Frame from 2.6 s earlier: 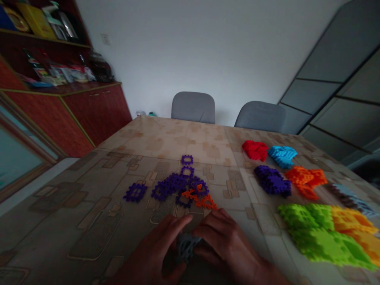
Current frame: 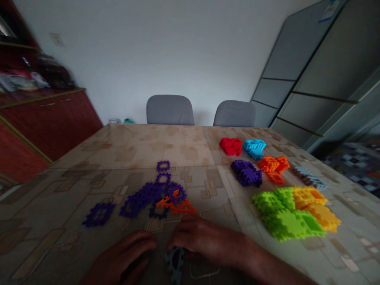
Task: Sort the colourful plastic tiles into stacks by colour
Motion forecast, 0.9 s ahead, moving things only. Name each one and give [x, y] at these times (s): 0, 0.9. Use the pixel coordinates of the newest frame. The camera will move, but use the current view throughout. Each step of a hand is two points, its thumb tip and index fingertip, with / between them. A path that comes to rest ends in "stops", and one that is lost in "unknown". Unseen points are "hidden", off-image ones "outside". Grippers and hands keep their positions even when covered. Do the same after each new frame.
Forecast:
right hand: [178, 256]/[169, 259] [172, 283]/[172, 250]

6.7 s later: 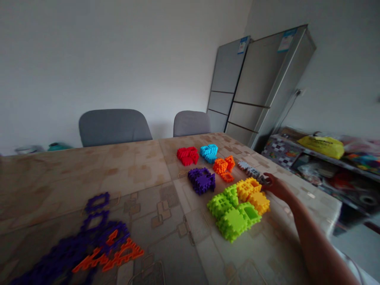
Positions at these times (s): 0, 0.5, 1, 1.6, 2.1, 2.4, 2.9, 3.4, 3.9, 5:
purple square frame tile: [113, 237] [113, 237] [113, 237] [116, 240] [135, 276] outside outside outside outside outside
purple square frame tile: hidden [77, 284] [77, 284] [77, 284] [77, 284] [77, 284] outside outside outside outside

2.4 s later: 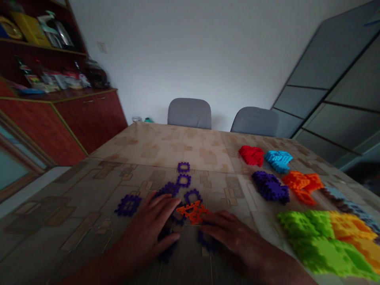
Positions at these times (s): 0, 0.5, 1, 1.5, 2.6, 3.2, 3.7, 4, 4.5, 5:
purple square frame tile: [209, 237] [204, 238] [205, 239] [210, 244] [192, 257] hidden hidden hidden hidden hidden
purple square frame tile: [178, 217] [175, 217] [176, 222] [187, 253] [193, 255] [204, 251] [204, 251] hidden hidden hidden
purple square frame tile: [192, 197] [192, 197] [192, 197] [192, 197] [192, 197] [196, 198] [196, 213] [206, 252] stops
orange triangular tile: [188, 211] [188, 211] [188, 211] [188, 211] [188, 211] [188, 211] [192, 232] [191, 235] [188, 239] [178, 220]
left hand: [173, 231]/[180, 202] [172, 223]/[186, 197] [176, 229]/[180, 197] [179, 264]/[197, 234] [179, 202]/[190, 193] [190, 206]/[202, 191] [188, 219]/[205, 199] [191, 257]/[219, 240] [181, 247]/[202, 227] [175, 218]/[186, 206]
right hand: [228, 253]/[199, 230] [211, 254]/[194, 222] [211, 256]/[192, 225] [213, 268]/[201, 228] outside/[188, 246] [210, 277]/[192, 233] [226, 223]/[217, 210] [230, 218]/[222, 206] [220, 255]/[205, 226] [204, 277]/[197, 230]

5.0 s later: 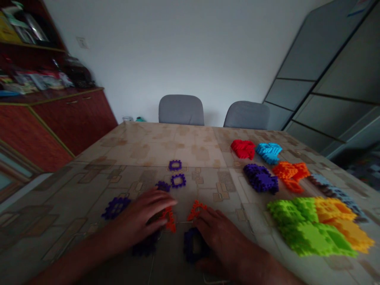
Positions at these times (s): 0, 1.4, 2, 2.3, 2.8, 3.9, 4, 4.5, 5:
purple square frame tile: [178, 180] [196, 240] [199, 248] [199, 248] [199, 248] [199, 248] [199, 248] hidden hidden
purple square frame tile: [175, 165] [175, 165] [175, 165] [175, 165] [175, 165] [185, 205] [189, 221] [202, 249] [202, 249]
left hand: [166, 217]/[177, 204] [184, 248]/[191, 206] [130, 187]/[133, 178] [120, 187]/[123, 180] [131, 191]/[136, 182] [177, 216]/[188, 182] [176, 233]/[194, 195] [178, 258]/[207, 229] [151, 206]/[157, 179]
right hand: [197, 271]/[190, 227] [194, 232]/[190, 232] [200, 284]/[190, 233] [200, 273]/[190, 235] [200, 277]/[189, 234] [217, 228]/[206, 217] [219, 231]/[208, 221] [224, 227]/[215, 215] [202, 281]/[190, 236]

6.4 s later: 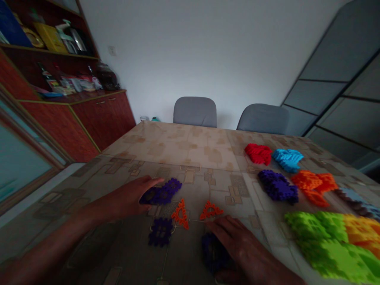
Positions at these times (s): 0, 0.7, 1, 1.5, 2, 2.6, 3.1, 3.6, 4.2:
purple square frame tile: hidden [155, 192] [156, 193] [190, 219] [214, 230] [215, 248] stops
right hand: outside/[203, 226] [226, 282]/[205, 225] [227, 282]/[206, 224] [221, 264]/[210, 225] [217, 260]/[211, 217] [239, 264]/[209, 234] [220, 281]/[206, 232] [221, 278]/[207, 238] [217, 284]/[206, 232]

